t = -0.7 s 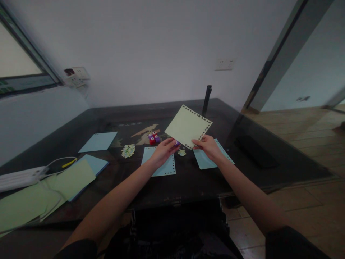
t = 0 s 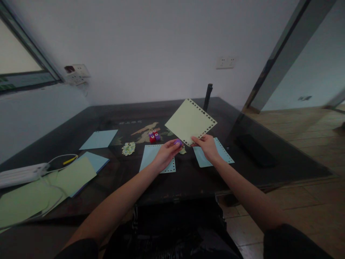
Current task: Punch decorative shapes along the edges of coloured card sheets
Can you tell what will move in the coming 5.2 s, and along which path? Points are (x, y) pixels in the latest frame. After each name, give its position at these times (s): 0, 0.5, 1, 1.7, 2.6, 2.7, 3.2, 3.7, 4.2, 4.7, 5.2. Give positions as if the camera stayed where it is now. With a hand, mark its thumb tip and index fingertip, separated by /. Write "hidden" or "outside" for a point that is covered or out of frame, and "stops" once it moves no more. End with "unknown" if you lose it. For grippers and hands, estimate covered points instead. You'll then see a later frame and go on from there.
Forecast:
light green card sheet with punched edges: (190, 123) (191, 122) (191, 123) (187, 127) stops
right hand: (191, 138)/(192, 137) (190, 138)/(191, 139) (190, 139)/(189, 139) (187, 143)/(189, 144) stops

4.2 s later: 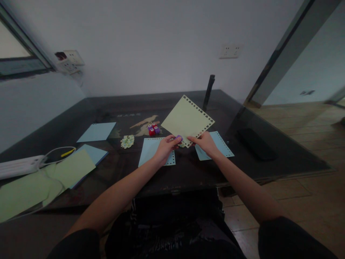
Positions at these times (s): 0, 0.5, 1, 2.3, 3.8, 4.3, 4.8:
light green card sheet with punched edges: (187, 121) (188, 121) (187, 121) (188, 121) (192, 118) (196, 117) (215, 107)
left hand: (182, 139)/(180, 139) (182, 138)/(181, 139) (183, 139)/(180, 140) (183, 139)/(183, 139) (185, 141)/(184, 138) (184, 143)/(184, 136) (186, 139)/(185, 133)
right hand: (187, 138)/(189, 139) (187, 138)/(189, 139) (188, 138)/(189, 139) (188, 138)/(188, 136) (192, 135)/(194, 139) (195, 132)/(196, 137) (208, 123)/(207, 128)

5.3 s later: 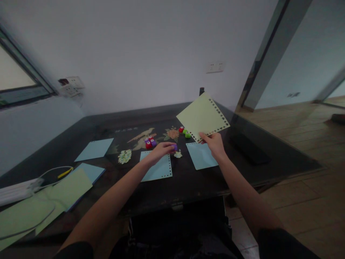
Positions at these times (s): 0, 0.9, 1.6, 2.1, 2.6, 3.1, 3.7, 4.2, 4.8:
light green card sheet with punched edges: (203, 118) (204, 116) (202, 117) (183, 126) (181, 127) (178, 132) (177, 134) (187, 124) (220, 120)
purple craft punch: (175, 147) (172, 148) (176, 147) (174, 149) (173, 147) (173, 149) (173, 152) (168, 142) (180, 135)
left hand: (176, 147)/(177, 145) (173, 142)/(179, 145) (175, 145)/(179, 147) (176, 147)/(177, 143) (174, 145)/(176, 143) (173, 146)/(176, 144) (176, 150)/(177, 149) (171, 141)/(170, 142) (184, 134)/(181, 136)
right hand: (199, 133)/(200, 137) (200, 133)/(201, 135) (199, 133)/(200, 136) (186, 138)/(183, 138) (185, 139)/(182, 138) (183, 143)/(180, 142) (183, 144)/(180, 143) (190, 136)/(188, 135) (217, 133)/(217, 133)

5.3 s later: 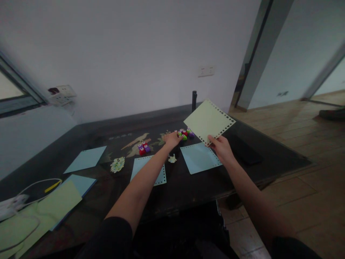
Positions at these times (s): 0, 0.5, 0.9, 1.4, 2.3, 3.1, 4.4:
light green card sheet with punched edges: (209, 122) (207, 123) (192, 133) (186, 140) (200, 151) (199, 157) (200, 157)
left hand: (183, 137)/(179, 139) (180, 137)/(177, 137) (172, 132)/(174, 137) (170, 147)/(169, 149) (187, 160)/(188, 159) (188, 165)/(190, 165) (189, 167)/(190, 166)
right hand: (208, 136)/(208, 137) (206, 137)/(206, 138) (197, 146)/(197, 146) (197, 144)/(198, 145) (212, 149)/(210, 145) (212, 155)/(210, 153) (213, 156)/(211, 155)

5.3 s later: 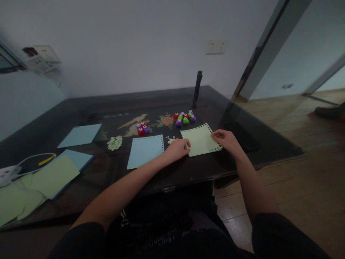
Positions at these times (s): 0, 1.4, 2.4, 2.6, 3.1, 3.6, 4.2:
light blue card sheet with punched edges: (146, 151) (145, 151) (143, 148) (147, 145) (147, 142) (147, 138) (117, 117)
left hand: (188, 150)/(190, 149) (141, 146)/(140, 137) unknown
right hand: (212, 138)/(211, 137) (158, 141)/(160, 135) (159, 133)/(161, 132) (161, 128)/(163, 127) (162, 123)/(164, 122) (160, 128)/(161, 126) (160, 122)/(162, 124)

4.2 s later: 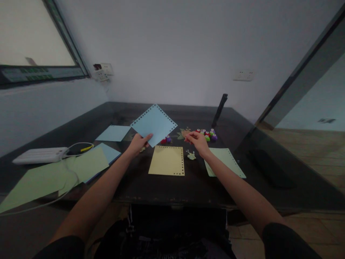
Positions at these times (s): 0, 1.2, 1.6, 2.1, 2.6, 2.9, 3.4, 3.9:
light blue card sheet with punched edges: (154, 125) (155, 124) (163, 126) (179, 132) (180, 136) stops
red craft punch: hidden hidden (184, 134) (201, 143) (201, 146) stops
left hand: (154, 136)/(149, 140) (155, 134)/(152, 140) (165, 139)/(163, 139) (181, 147)/(179, 145) (180, 150)/(179, 149) stops

